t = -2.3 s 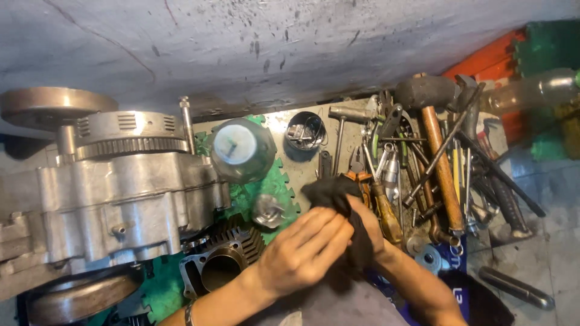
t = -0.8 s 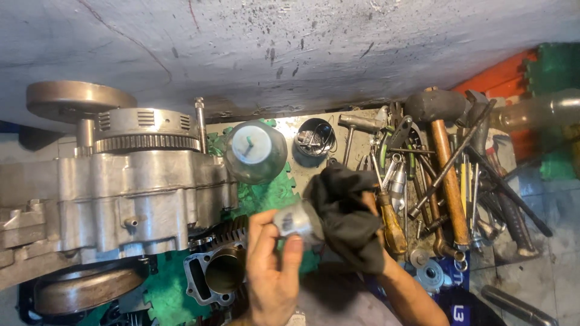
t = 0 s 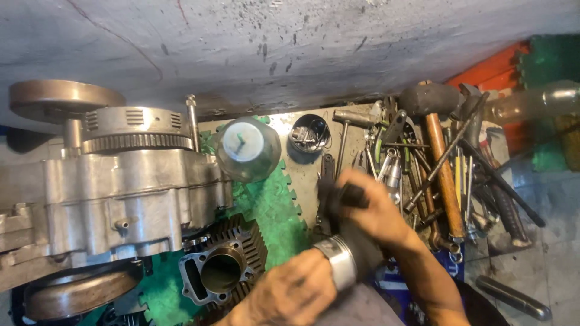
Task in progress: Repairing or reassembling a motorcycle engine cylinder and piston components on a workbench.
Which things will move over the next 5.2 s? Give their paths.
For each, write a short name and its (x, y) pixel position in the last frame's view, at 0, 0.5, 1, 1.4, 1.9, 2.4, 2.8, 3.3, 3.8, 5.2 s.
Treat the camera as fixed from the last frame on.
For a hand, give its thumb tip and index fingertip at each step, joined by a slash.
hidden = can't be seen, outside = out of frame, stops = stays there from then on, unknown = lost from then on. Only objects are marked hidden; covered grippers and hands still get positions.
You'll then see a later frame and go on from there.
silver metal piston: (335, 262) (327, 249) (319, 237) (311, 226) (322, 251) (323, 241) (316, 232) (313, 242) (314, 247) (339, 229)
black cloth rag: (349, 222) (327, 216) (319, 209) (375, 195) (333, 225) (426, 184) (449, 170) stops
left hand: (322, 289)/(331, 276) (312, 257)/(318, 239) (302, 249)/(308, 236) (303, 249)/(306, 225) (314, 247)/(323, 219) (296, 241)/(322, 229) (298, 241)/(313, 228) (308, 273)/(296, 237) (307, 273)/(297, 214) (299, 245)/(296, 239)
right hand: (335, 220)/(334, 202) (330, 228)/(325, 209) (324, 224)/(326, 206) (400, 196)/(359, 176) (333, 254)/(329, 219) (435, 201)/(425, 159) (421, 195)/(435, 180) (334, 273)/(331, 231) (348, 260)/(350, 232) (366, 241)/(317, 208)

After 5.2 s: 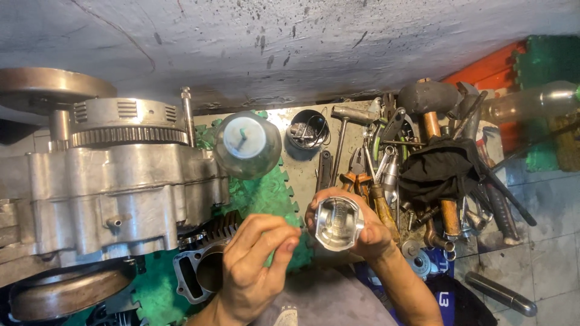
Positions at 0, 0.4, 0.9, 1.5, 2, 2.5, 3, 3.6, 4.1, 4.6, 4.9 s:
silver metal piston: (337, 223) (327, 220) (309, 229) (299, 212) (300, 209) (299, 208) (299, 209) (301, 209) (300, 207) (302, 207) (299, 200)
thin metal piston rings: (310, 129) (310, 129) (310, 129) (310, 129) (314, 125) (314, 126) (313, 128) (317, 125) (318, 125) (318, 130) (322, 128)
left hand: (296, 238)/(294, 232) (307, 238)/(292, 209) (319, 252)/(298, 204) (312, 227)/(297, 183) (312, 225)/(300, 186) (312, 224)/(300, 186) (312, 223)/(301, 186) (313, 223)/(302, 186) (313, 225)/(302, 186) (313, 223)/(303, 186) (306, 215)/(298, 180)
right hand: (365, 234)/(315, 201) (350, 237)/(318, 197) (341, 271)/(308, 205) (335, 120)/(326, 105) (340, 119)/(331, 107) (349, 126)/(326, 106) (347, 132)/(312, 115) (345, 119)/(335, 97) (345, 122)/(342, 103) (339, 132)/(336, 126) (344, 127)/(343, 117)

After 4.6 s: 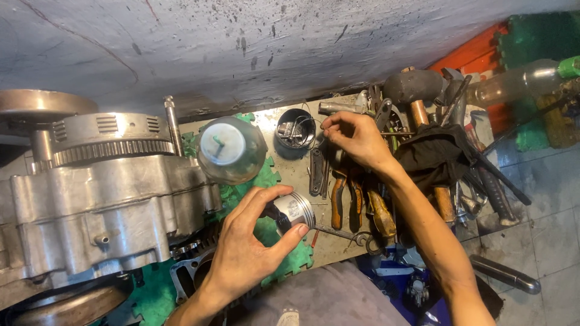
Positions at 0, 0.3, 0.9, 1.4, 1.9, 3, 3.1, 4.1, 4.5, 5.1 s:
silver metal piston: (292, 213) (288, 206) (304, 218) (296, 222) (303, 225) (316, 234) (318, 236) (313, 248) (326, 254) (325, 256)
black cloth rag: (435, 157) (435, 157) (435, 157) (435, 157) (424, 186) (361, 270) (365, 266) (328, 234) (330, 254) (334, 280)
left hand: (304, 228)/(291, 191) (297, 220)/(286, 185) (299, 242)/(294, 191) (302, 247)/(276, 192) (280, 234)/(288, 191) (317, 250)/(327, 224) (321, 254)/(320, 225) (333, 279)/(298, 223) (315, 261)/(305, 229) (304, 281)/(307, 271)
right hand: (328, 132)/(325, 126) (332, 127)/(330, 117) (319, 245)/(320, 171) (354, 208)/(356, 168) (442, 195)/(448, 177) (354, 252)/(325, 219) (360, 236)/(334, 217) (343, 247)/(338, 203) (336, 287)/(319, 211) (333, 266)/(311, 255)

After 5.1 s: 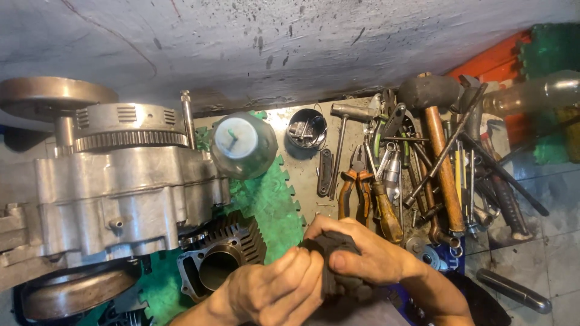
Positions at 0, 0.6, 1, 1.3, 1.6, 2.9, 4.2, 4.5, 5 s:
silver metal piston: (329, 249) (327, 251) (301, 230) (310, 228) (316, 228) (328, 251) (243, 276) (274, 237) (316, 196)
black cloth rag: (337, 264) (332, 216) (362, 205) (342, 205) (327, 202) hidden (416, 200) (492, 127) (484, 139)
left hand: (307, 274)/(311, 263) (308, 272)/(321, 260) (284, 229)/(295, 196) (284, 220)/(306, 201) (294, 222)/(308, 201) (333, 277)/(300, 229) (219, 279)/(227, 257) (282, 261)/(258, 207) (314, 222)/(300, 183)
right hand: (337, 259)/(315, 249) (341, 227)/(337, 208) (387, 237)/(365, 174) (387, 232)/(375, 216) (350, 216)/(342, 209) (355, 289)/(318, 230) (468, 192)/(461, 186) (502, 152)/(532, 119) (349, 175)/(348, 163)

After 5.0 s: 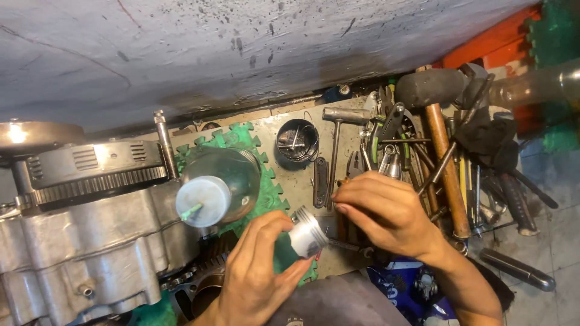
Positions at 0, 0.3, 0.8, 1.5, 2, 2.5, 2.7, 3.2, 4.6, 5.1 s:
silver metal piston: (305, 234) (305, 234) (301, 269) (297, 267) (294, 260) (302, 253) (282, 223) (262, 215) stops
thin metal piston rings: (299, 139) (299, 139) (299, 139) (299, 139) (299, 139) (299, 139) (299, 139) (299, 139) (300, 146) (299, 157)
left hand: (306, 259)/(287, 221) (299, 260)/(293, 231) (308, 295)/(269, 255) (301, 290)/(276, 251) (296, 283)/(262, 231) (282, 282)/(262, 257) (241, 290)/(238, 294) (248, 278)/(239, 274) (298, 272)/(292, 258) (313, 258)/(308, 248)
right hand: (341, 207)/(339, 194) (342, 211)/(341, 201) (349, 167)/(354, 162) (313, 293)/(296, 227) (325, 273)/(303, 219) (316, 278)/(296, 222) (283, 251)/(276, 206) (279, 251)/(265, 207) (328, 151)/(310, 145) (320, 166)/(305, 159)

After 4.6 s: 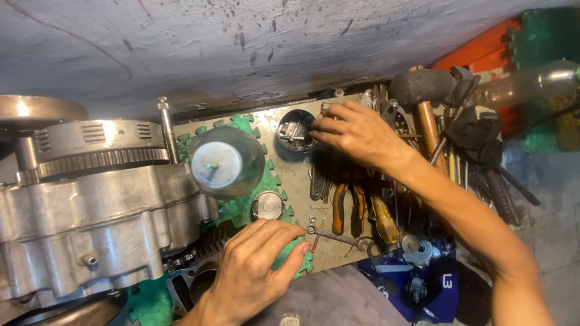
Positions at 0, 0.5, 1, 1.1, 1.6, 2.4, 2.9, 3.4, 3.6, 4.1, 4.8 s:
thin metal piston rings: (304, 132) (303, 141) (307, 178) (314, 179) (330, 180) (317, 188) (328, 211) (329, 223) (329, 227) (322, 210) (318, 201)
left hand: (304, 246)/(299, 232) (317, 237)/(312, 228) (308, 188)/(302, 164) (310, 184)/(310, 161) (311, 177)/(320, 179) (300, 195)/(308, 192) (308, 209)/(314, 201) (308, 218)/(316, 211) (306, 223)/(314, 218) (302, 218)/(309, 210) (295, 209)/(302, 196)
right hand: (332, 137)/(314, 130) (323, 151)/(309, 143) (316, 173)/(311, 161) (319, 165)/(317, 150) (337, 156)/(323, 143) (359, 190)/(358, 183) (375, 187)/(368, 184) (353, 188)/(348, 185) (354, 190)/(348, 184) (343, 205)/(337, 196) (338, 202)/(339, 189)

